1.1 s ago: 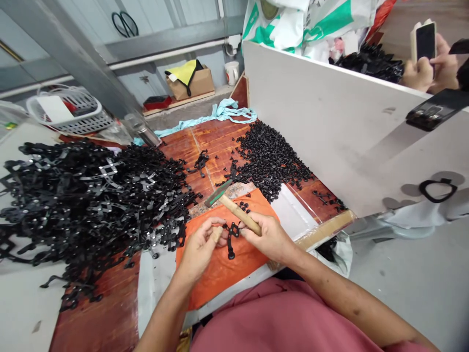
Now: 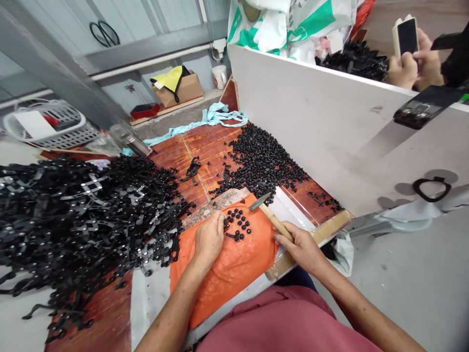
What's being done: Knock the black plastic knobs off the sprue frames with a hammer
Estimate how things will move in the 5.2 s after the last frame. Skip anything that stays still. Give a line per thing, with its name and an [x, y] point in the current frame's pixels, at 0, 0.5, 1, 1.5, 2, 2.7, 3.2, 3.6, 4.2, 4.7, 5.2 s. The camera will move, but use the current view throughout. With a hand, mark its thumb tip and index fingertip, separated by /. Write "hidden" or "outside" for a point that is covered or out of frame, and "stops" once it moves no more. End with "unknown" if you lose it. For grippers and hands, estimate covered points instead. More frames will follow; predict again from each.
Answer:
green-headed hammer with wooden handle: [273, 219] [264, 221] [255, 218] [250, 223] [248, 222] [282, 231] [277, 231] stops
black plastic sprue frame: hidden hidden hidden hidden hidden hidden hidden [229, 174] [211, 221] [209, 224] [217, 224]
right hand: [276, 236]/[272, 233] [274, 231]/[264, 223] [265, 231]/[254, 214] [263, 231]/[252, 215] [260, 231]/[248, 215] [289, 240]/[276, 225] [286, 240]/[273, 228] stops

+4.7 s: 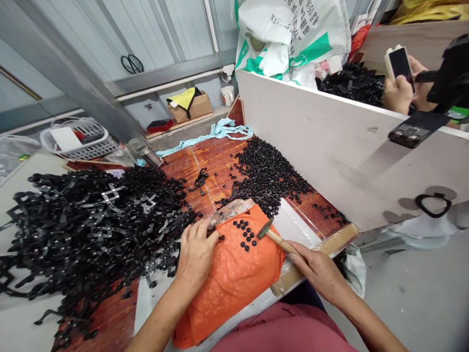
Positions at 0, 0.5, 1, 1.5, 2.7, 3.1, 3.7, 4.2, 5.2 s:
green-headed hammer with wooden handle: [282, 243] [281, 244] [281, 244] [271, 227] [272, 221] [278, 228] [277, 229] [259, 224] [266, 219]
black plastic sprue frame: [215, 234] [223, 234] [228, 231] [227, 233] [227, 236] [232, 236] [232, 238] [232, 240] [222, 227]
left hand: [213, 239]/[219, 238] [224, 226]/[224, 238] [229, 222]/[227, 233] [229, 224]/[229, 233] [226, 223]/[226, 236] [232, 226]/[230, 238] [233, 227]/[233, 235] [233, 228]/[233, 236] [227, 226]/[226, 227]
right hand: [290, 253]/[280, 241] [290, 254]/[281, 242] [290, 255]/[281, 242] [282, 238]/[271, 223] [279, 230]/[270, 215] [286, 239]/[278, 224] [286, 239]/[277, 224] [270, 237]/[258, 219] [273, 229]/[263, 215]

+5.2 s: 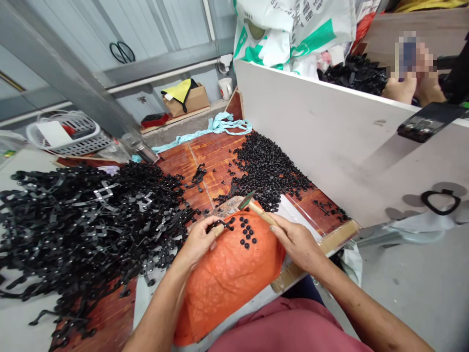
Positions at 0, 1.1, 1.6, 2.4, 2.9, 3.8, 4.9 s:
green-headed hammer with wooden handle: [265, 216] [272, 224] [261, 216] [255, 214] [250, 216] [239, 201] [283, 220]
black plastic sprue frame: [221, 225] [226, 222] [225, 219] [226, 219] [225, 220] [228, 232] [233, 229]
left hand: [225, 224]/[225, 225] [226, 216]/[217, 226] [225, 213]/[221, 223] [227, 214]/[219, 226] [227, 214]/[220, 226] [217, 234]/[214, 215] [229, 215]/[231, 215]
right hand: [273, 227]/[263, 212] [279, 233]/[270, 221] [270, 225]/[257, 210] [267, 225]/[255, 209] [262, 227]/[249, 210] [240, 223]/[241, 226] [283, 234]/[280, 232]

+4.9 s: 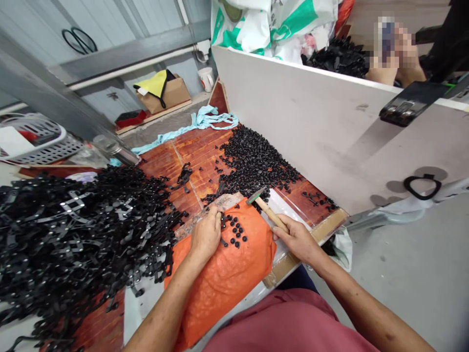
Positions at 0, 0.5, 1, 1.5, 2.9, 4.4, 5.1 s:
green-headed hammer with wooden handle: [273, 215] [260, 214] [250, 214] [250, 214] [253, 216] [237, 203] [210, 227]
black plastic sprue frame: [223, 228] [223, 229] [224, 230] [222, 228] [224, 230] [207, 241] [197, 257]
left hand: [218, 214]/[221, 214] [220, 213]/[222, 214] [220, 214]/[220, 214] [217, 213]/[220, 213] [221, 214]/[221, 215] [205, 239]/[208, 230] [200, 264]/[209, 253]
right hand: [273, 229]/[270, 227] [270, 224]/[261, 210] [261, 226]/[251, 209] [259, 224]/[249, 211] [263, 226]/[252, 209] [238, 207]/[236, 205] [219, 226]/[220, 230]

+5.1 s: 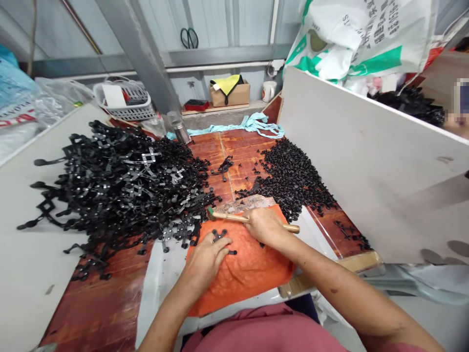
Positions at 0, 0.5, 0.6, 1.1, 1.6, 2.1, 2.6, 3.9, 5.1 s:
green-headed hammer with wooden handle: [240, 219] [254, 214] [259, 214] [295, 241] [295, 235] [294, 238] [290, 235] [291, 239] [269, 233]
black plastic sprue frame: [222, 241] [220, 245] [221, 245] [226, 224] [223, 244] [225, 249] [233, 224] [240, 226] [238, 227]
left hand: [225, 248]/[232, 242] [214, 253]/[227, 245] [216, 253]/[226, 251] [228, 224]/[226, 234] [220, 222]/[223, 230] [223, 230]/[231, 235] [234, 225]/[234, 229] [239, 228]/[238, 230] [240, 230]/[240, 232]
right hand: [249, 221]/[248, 225] [257, 223]/[258, 225] [263, 225]/[265, 229] [297, 256]/[295, 257] [294, 250]/[290, 252] [293, 251]/[291, 253] [292, 252]/[294, 258] [292, 253]/[295, 260] [279, 244]/[271, 223]

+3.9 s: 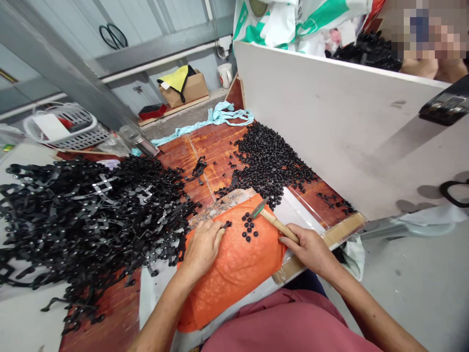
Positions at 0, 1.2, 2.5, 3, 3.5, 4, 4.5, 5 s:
green-headed hammer with wooden handle: [277, 224] [250, 227] [294, 220] [294, 221] [294, 221] [277, 213] [263, 245] [255, 268]
black plastic sprue frame: hidden hidden hidden [244, 185] [234, 167] [253, 227] [261, 265] [259, 302]
left hand: [222, 229]/[224, 230] [224, 230]/[227, 232] [160, 164]/[163, 165] [243, 182]/[239, 185] [236, 171]/[231, 180] [247, 242]/[247, 249] [260, 265]/[268, 258] [258, 281]/[263, 288]
right hand: [280, 238]/[285, 243] [262, 235]/[250, 216] [303, 230]/[293, 217] [301, 232]/[292, 219] [301, 233]/[292, 221] [275, 230]/[274, 235] [265, 265]/[268, 270] [264, 282]/[261, 286]

